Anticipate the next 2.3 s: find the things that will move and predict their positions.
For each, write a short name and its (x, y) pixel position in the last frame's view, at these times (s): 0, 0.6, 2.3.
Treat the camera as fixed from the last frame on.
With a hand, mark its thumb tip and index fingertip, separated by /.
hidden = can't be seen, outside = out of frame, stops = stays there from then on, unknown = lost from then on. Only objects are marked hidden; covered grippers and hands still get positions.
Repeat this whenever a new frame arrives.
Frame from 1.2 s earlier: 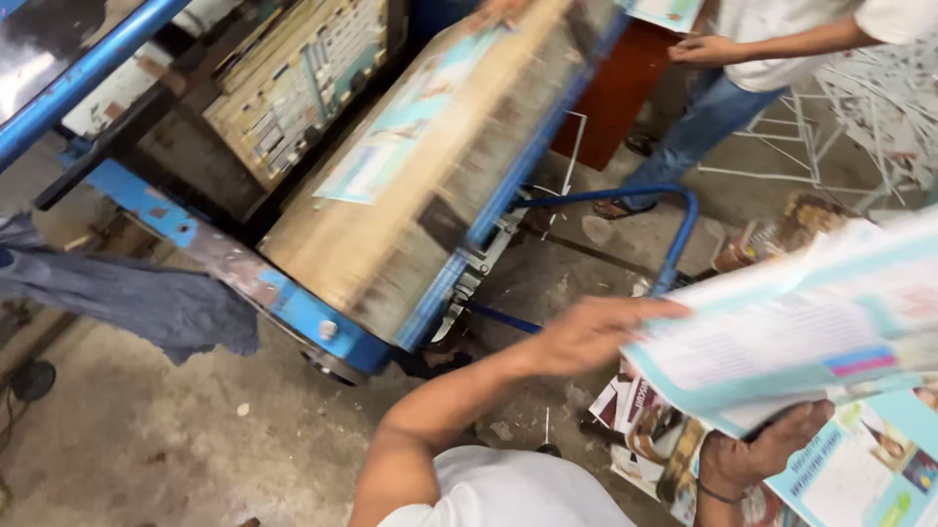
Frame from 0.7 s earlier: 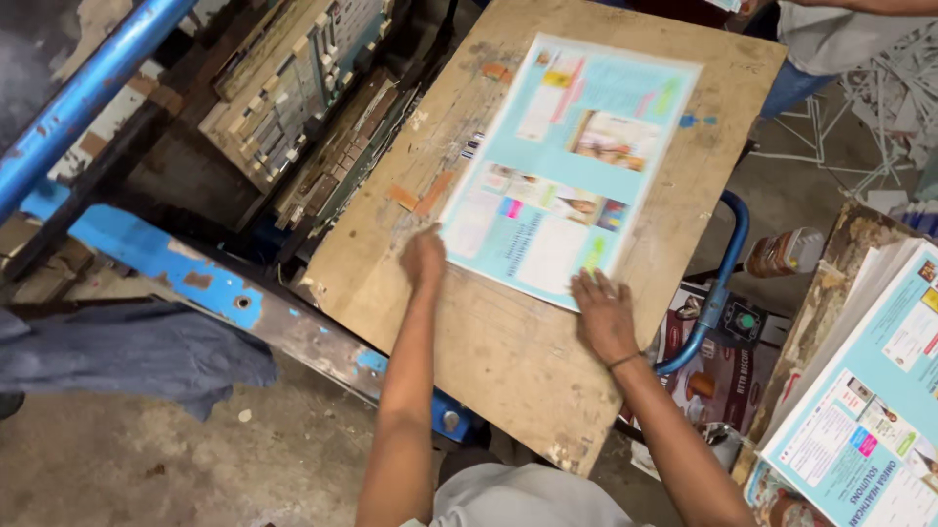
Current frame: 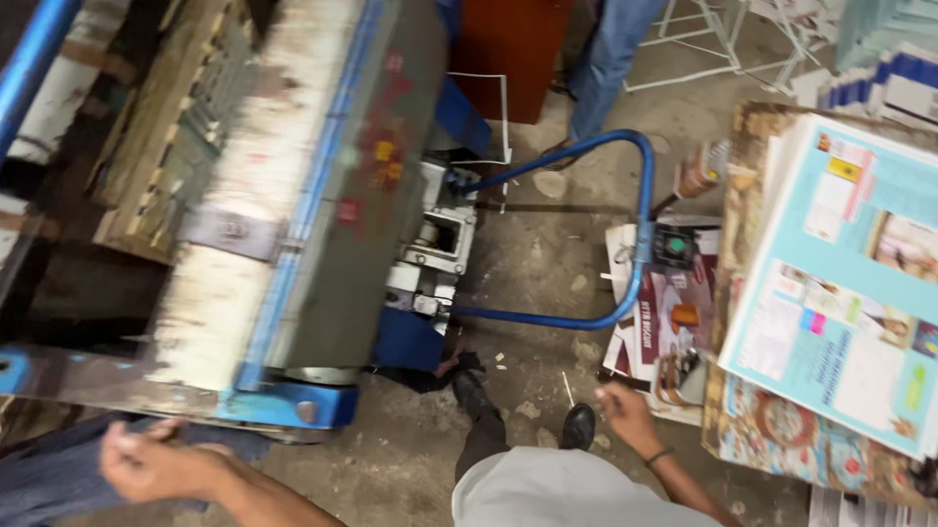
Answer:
left hand: (117, 429)/(118, 419) (749, 348)/(717, 299) (140, 374)/(143, 365)
right hand: (593, 388)/(596, 393) (783, 381)/(857, 346) (610, 370)/(609, 370)

